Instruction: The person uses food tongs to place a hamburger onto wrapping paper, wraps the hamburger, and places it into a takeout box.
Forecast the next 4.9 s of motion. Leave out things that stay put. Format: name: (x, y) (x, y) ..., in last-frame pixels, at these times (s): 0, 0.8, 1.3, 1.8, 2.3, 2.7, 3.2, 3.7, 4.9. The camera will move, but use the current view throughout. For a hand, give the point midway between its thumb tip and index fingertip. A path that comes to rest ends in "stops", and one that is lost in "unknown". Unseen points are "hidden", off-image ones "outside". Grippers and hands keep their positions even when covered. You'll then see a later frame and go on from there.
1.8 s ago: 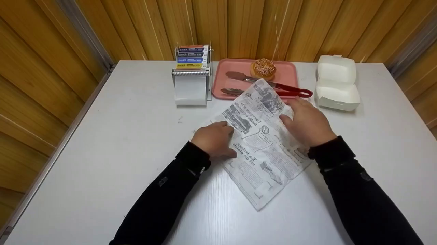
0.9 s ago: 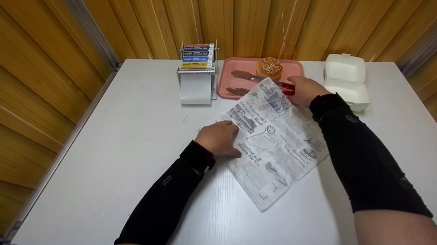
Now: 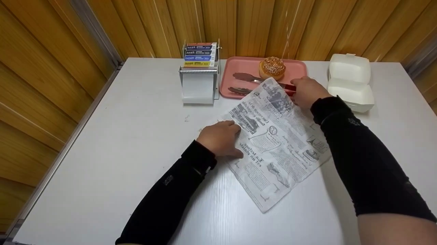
red-handled metal tongs: (280, 85) (275, 72) (292, 77) (295, 86) (300, 83) (300, 84) (302, 88) (322, 110) (320, 130)
sesame bun hamburger: (272, 68) (272, 68) (272, 68) (272, 68) (272, 68) (273, 69) (282, 58) (284, 83) (271, 122)
right hand: (296, 92) (296, 85) (315, 83) (312, 92) (309, 97) (312, 100) (330, 98) (349, 125) (346, 150)

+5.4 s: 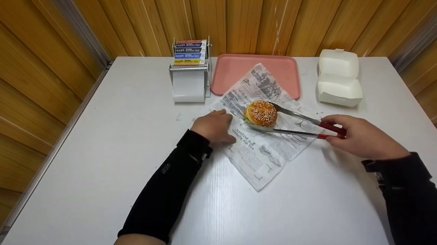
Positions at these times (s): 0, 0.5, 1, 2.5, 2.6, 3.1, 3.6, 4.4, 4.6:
red-handled metal tongs: (305, 118) (302, 114) (306, 96) (281, 77) (280, 77) (277, 77) (277, 75) (282, 81) (282, 81)
right hand: (327, 135) (327, 128) (325, 121) (298, 91) (297, 91) (295, 91) (293, 93) (273, 83) (272, 82)

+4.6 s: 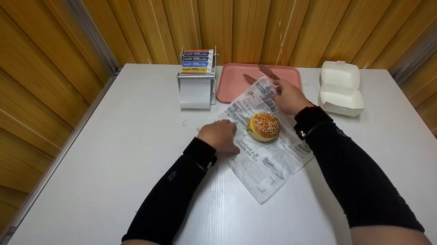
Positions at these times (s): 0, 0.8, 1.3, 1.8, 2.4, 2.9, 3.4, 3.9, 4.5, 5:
newspaper-print wrapping paper: (263, 146) (263, 147) (263, 148) (263, 149) (262, 150) (263, 151) (262, 152) (262, 152) (260, 156) (260, 159)
right hand: (277, 91) (280, 97) (283, 107) (280, 122) (277, 136) (272, 140) (270, 131) (268, 137) (264, 138) (264, 143)

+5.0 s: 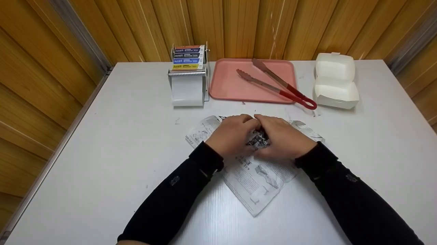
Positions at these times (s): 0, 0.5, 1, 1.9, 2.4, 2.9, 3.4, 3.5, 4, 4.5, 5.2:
newspaper-print wrapping paper: (253, 156) (254, 157) (254, 156) (251, 150) (251, 150) (250, 151) (249, 149) (248, 148) (250, 137) (254, 131) (253, 128)
left hand: (264, 140) (266, 139) (263, 144) (258, 137) (258, 137) (258, 137) (258, 137) (258, 137) (256, 125) (249, 139) (252, 116)
right hand: (257, 139) (256, 139) (258, 137) (265, 178) (265, 172) (266, 162) (259, 168) (259, 164) (265, 139) (274, 127) (276, 121)

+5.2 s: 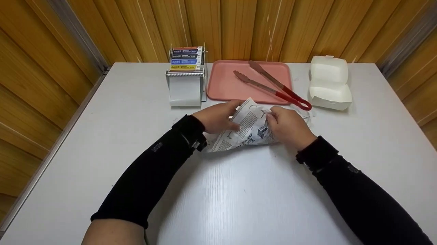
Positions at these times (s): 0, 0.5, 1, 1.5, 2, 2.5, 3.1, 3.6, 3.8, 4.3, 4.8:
newspaper-print wrapping paper: (250, 128) (245, 129) (243, 132) (240, 132) (240, 133) (254, 136) (257, 136) (257, 138) (258, 139) (257, 139) (253, 137)
left hand: (248, 117) (248, 115) (244, 116) (229, 133) (235, 129) (258, 138) (257, 141) (254, 144) stops
right hand: (272, 122) (254, 135) (251, 131) (251, 133) (250, 138) (256, 140) (266, 136) (278, 130) (281, 128) (287, 130) (254, 131)

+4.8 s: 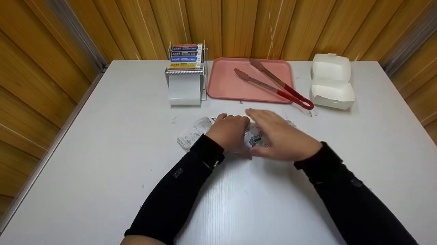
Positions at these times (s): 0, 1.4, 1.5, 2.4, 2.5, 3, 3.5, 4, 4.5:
newspaper-print wrapping paper: (254, 136) (243, 137) (240, 137) (239, 130) (239, 130) (240, 128) (241, 126) (238, 125) (246, 127)
left hand: (254, 143) (231, 137) (223, 137) (211, 123) (213, 121) (221, 116) (232, 110) (241, 114) (247, 110)
right hand: (255, 131) (256, 140) (256, 140) (256, 135) (256, 133) (254, 131) (251, 130) (250, 125) (254, 127)

